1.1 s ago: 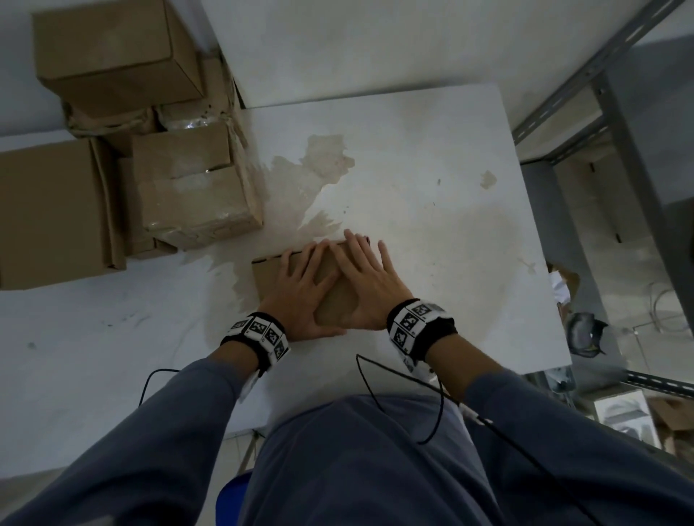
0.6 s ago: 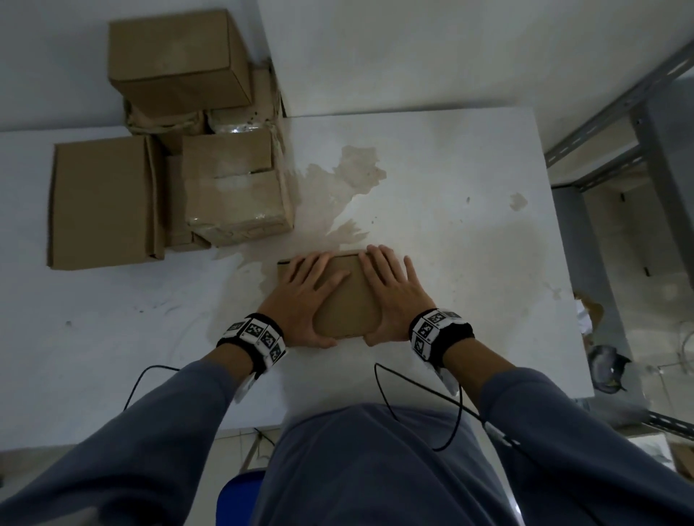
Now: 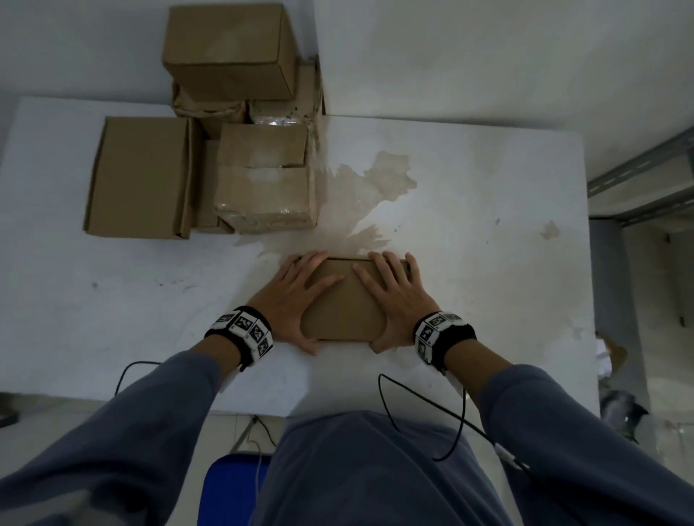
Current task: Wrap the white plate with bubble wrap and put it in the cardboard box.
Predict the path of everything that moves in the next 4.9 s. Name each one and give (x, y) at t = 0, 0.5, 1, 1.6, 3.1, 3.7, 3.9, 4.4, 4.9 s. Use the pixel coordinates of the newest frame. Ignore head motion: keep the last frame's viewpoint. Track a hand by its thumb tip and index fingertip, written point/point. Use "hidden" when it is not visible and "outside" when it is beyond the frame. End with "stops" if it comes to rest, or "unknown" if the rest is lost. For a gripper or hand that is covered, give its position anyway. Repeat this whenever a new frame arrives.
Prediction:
left hand: (324, 353)/(338, 273) (317, 339)/(329, 274) (315, 344)/(328, 279) (320, 350)/(338, 277) (330, 323)/(321, 262) (326, 287)/(316, 266) (324, 273)/(312, 260) (310, 270)/(310, 273) (317, 334)/(311, 287)

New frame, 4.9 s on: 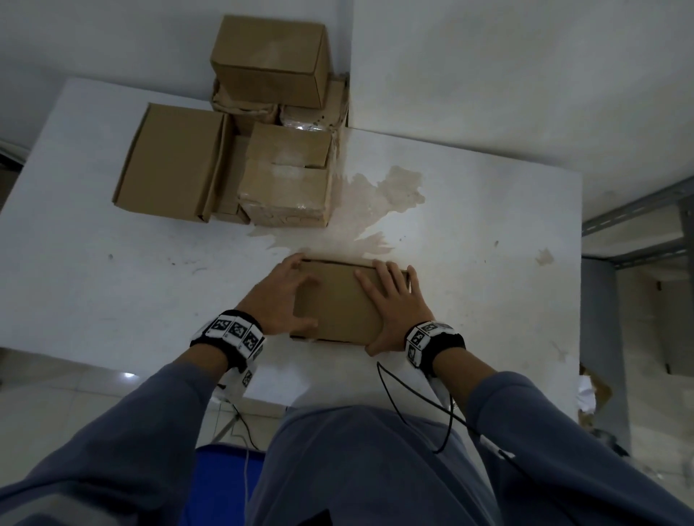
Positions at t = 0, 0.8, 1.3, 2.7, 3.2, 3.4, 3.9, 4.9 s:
small flat cardboard box: (345, 303) (346, 304) (348, 304) (350, 304) (350, 304) (350, 303) (328, 317) hidden
large flat cardboard mailer box: (171, 162) (171, 162) (171, 162) (171, 162) (171, 162) (171, 162) (171, 162) (169, 142)
left hand: (317, 325)/(317, 281) (311, 337)/(323, 288) (312, 345)/(334, 292) (303, 367)/(304, 349) (298, 347)/(296, 348) (306, 345)/(310, 321) (304, 371)/(305, 298) (179, 168)/(136, 137)
right hand: (365, 353)/(360, 271) (366, 353)/(360, 272) (365, 353)/(360, 273) (362, 355)/(361, 274) (364, 355)/(361, 274) (365, 357)/(360, 277) (352, 364)/(333, 286) (210, 187)/(214, 148)

